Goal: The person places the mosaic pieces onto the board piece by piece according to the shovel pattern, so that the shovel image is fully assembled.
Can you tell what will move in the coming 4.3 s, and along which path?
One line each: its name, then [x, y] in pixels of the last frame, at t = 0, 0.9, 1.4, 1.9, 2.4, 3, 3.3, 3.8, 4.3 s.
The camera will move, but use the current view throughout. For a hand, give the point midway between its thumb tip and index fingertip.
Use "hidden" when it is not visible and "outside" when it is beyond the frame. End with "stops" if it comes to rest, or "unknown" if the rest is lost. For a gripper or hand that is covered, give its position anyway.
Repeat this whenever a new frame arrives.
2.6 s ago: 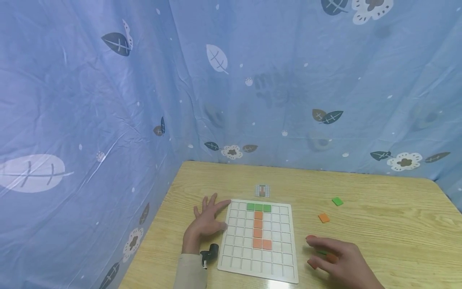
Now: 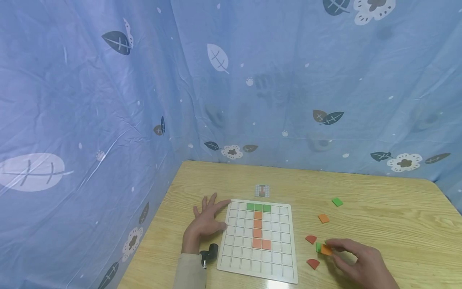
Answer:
orange square tile: [326, 250] [277, 240] [259, 238] [250, 240] stops
right hand: [332, 254] [281, 243] [262, 241] [252, 242] [248, 243] [255, 242] [270, 239] [307, 233] [328, 223]

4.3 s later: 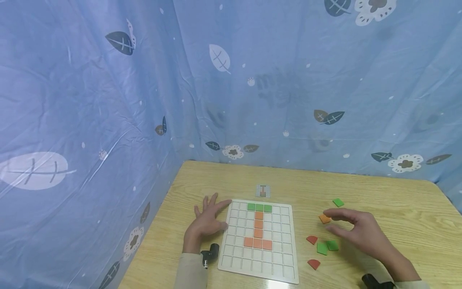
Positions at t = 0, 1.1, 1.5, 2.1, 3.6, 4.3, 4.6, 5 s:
orange square tile: [325, 218] [325, 218] [325, 219] [321, 223] [267, 250] [258, 253] stops
right hand: [329, 223] [327, 221] [328, 220] [324, 224] [270, 253] [260, 256] stops

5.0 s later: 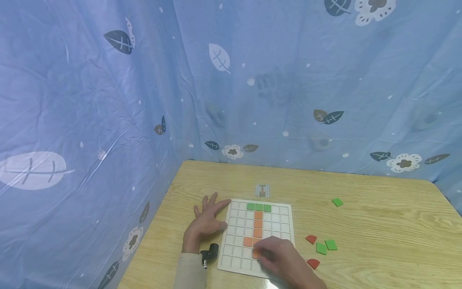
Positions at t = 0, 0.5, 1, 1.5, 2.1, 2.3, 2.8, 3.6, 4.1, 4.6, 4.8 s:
right hand: [258, 257] [258, 256] [276, 255] [308, 249] [331, 245] [333, 244] stops

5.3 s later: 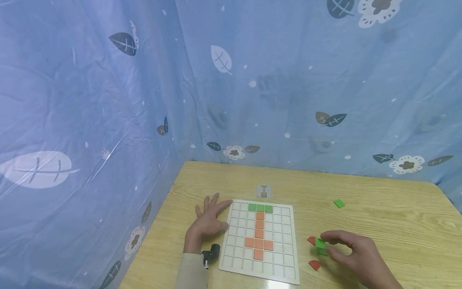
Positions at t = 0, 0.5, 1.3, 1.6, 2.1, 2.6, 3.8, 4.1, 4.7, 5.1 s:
green square tile: [320, 243] [295, 250] [271, 253] [269, 255] stops
right hand: [325, 246] [300, 253] [274, 256] [271, 258] [272, 258] [272, 258] [325, 242] [327, 249] stops

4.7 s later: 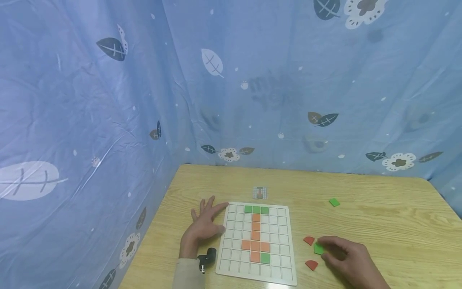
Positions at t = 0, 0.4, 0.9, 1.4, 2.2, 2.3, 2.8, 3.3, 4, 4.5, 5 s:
green square tile: [319, 249] [318, 248] [317, 246] [293, 245] [257, 251] [251, 252] [246, 255] stops
right hand: [320, 252] [320, 251] [320, 249] [298, 247] [260, 253] [254, 254] [247, 258] [245, 258] [253, 248] [290, 222] [325, 203]

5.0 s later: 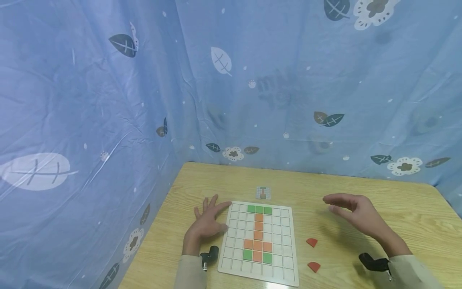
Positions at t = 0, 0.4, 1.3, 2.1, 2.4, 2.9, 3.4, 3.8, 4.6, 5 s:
green square tile: [338, 204] [338, 204] [338, 205] [334, 212] [326, 227] [298, 252] [272, 261] [260, 266] [256, 266] [257, 267]
right hand: [330, 205] [338, 200] [341, 206] [339, 214] [331, 229] [303, 255] [277, 263] [263, 268] [259, 270] [267, 262]

